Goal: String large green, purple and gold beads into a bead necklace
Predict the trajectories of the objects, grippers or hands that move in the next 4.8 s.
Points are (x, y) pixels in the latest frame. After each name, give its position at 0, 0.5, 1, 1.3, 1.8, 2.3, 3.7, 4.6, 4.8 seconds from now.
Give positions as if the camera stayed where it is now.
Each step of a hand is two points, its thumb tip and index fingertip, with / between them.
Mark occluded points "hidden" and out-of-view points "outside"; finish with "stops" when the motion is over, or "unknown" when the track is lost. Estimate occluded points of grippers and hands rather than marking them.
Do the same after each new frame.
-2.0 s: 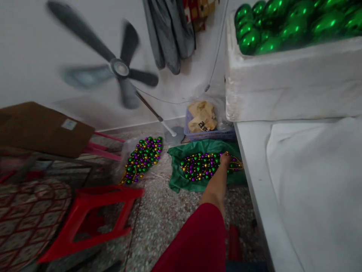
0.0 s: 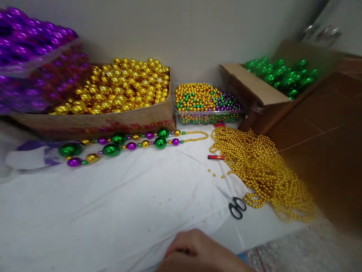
short strand of small gold beads: hidden hidden hidden hidden hidden (229, 173) (219, 226) (203, 266) (205, 270)

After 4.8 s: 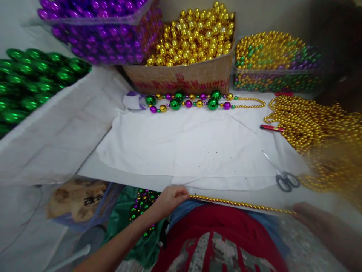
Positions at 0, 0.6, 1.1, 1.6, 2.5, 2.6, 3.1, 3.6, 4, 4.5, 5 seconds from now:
short strand of small gold beads: (240, 204) (242, 203) (240, 202) (233, 197) (232, 196) (232, 196) (241, 202) stops
left hand: (188, 196)/(188, 202) (189, 192)/(189, 196) (189, 192)/(188, 196) (194, 188)/(187, 192) (195, 188)/(188, 193) (195, 188)/(188, 193) (191, 191)/(189, 195) (188, 194)/(189, 197) stops
right hand: (297, 217)/(292, 214) (297, 220)/(292, 220) (294, 215)/(293, 220) (293, 210)/(286, 209) (287, 210)/(286, 209) (289, 211)/(290, 213) (292, 217)/(289, 218) (294, 218)/(290, 215) (292, 220)/(287, 215) (292, 220)/(287, 216) (291, 217)/(290, 217)

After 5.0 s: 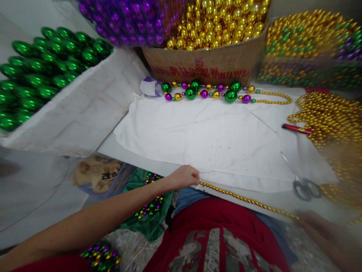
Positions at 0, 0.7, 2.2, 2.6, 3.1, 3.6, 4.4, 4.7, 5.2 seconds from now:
short strand of small gold beads: (248, 200) (239, 192) (240, 145) (253, 145) (258, 146) (235, 139) (227, 141) (231, 140) (230, 139)
left hand: (196, 183)/(197, 186) (201, 179)/(196, 182) (203, 137)/(201, 142) (247, 138)/(254, 135) (259, 150)/(260, 154) (231, 144)/(229, 148) (211, 127)/(213, 131) (226, 131)/(229, 123) (226, 135)/(225, 128)
right hand: (302, 225)/(299, 223) (298, 215)/(299, 218) (291, 153)/(290, 155) (282, 152)/(280, 153) (287, 154)/(283, 155) (308, 142)/(305, 143) (302, 142)/(300, 144) (271, 140)/(268, 137) (230, 150)/(229, 158)

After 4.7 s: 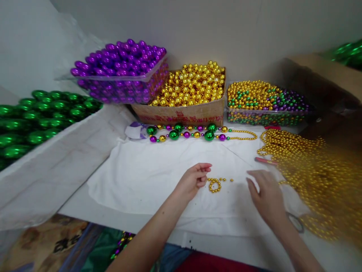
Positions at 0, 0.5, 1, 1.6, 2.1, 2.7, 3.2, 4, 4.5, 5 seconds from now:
thin white thread: hidden hidden outside outside outside (345, 205) (229, 205) (217, 215) (222, 207) (230, 204)
left hand: (208, 176)/(210, 167) (209, 179)/(207, 171) (208, 191)/(208, 185) (225, 197)/(218, 204) (228, 196)/(224, 200) (224, 193)/(220, 198) (213, 195)/(211, 198) (217, 197)/(214, 199) (224, 203)/(220, 210) (225, 204)/(228, 208)
right hand: (248, 180)/(245, 176) (214, 196)/(215, 203) (226, 204)/(226, 210) (294, 185)/(288, 187) (333, 193)/(325, 193) (273, 210)/(274, 209) (229, 210)/(227, 211) (221, 221)/(218, 222) (226, 205)/(223, 195) (234, 201)/(233, 210)

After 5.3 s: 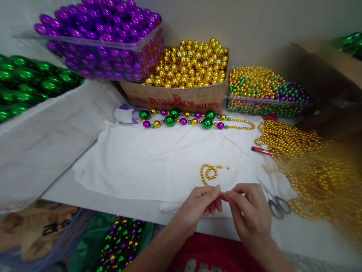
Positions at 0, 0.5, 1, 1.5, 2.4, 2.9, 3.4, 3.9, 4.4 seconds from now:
thin white thread: (222, 194) (210, 193) (210, 183) (212, 182) (210, 187) (214, 188) (215, 189) stops
left hand: (220, 187)/(225, 204) (208, 197)/(210, 197) (208, 183)/(209, 183) (213, 187)/(213, 188) (209, 187)/(209, 190) (213, 187)/(212, 190) (215, 190)/(213, 192) (215, 187)/(216, 189) (215, 190)/(218, 190)
right hand: (234, 197)/(225, 194) (219, 209)/(206, 206) (213, 181)/(211, 184) (214, 181)/(210, 185) (215, 190)/(210, 192) (216, 189)/(215, 192) (215, 188)/(216, 192) (219, 193)/(214, 189) (222, 190)/(216, 191)

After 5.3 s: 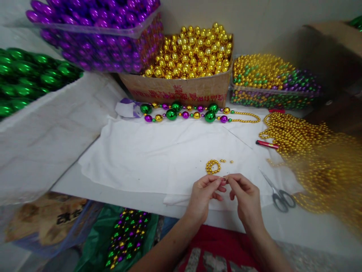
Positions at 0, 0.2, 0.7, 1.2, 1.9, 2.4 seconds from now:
thin white thread: (225, 178) (223, 178) (229, 178) (231, 183) (228, 182) (252, 178)
left hand: (222, 181)/(223, 182) (221, 180)/(221, 182) (224, 187)/(222, 192) (219, 185)/(218, 189) (208, 186)/(206, 194) (197, 175)/(196, 182)
right hand: (229, 179)/(226, 180) (228, 180)/(225, 182) (244, 169)/(240, 171) (244, 181)/(242, 182) (240, 184)/(241, 191) (270, 181)/(267, 180)

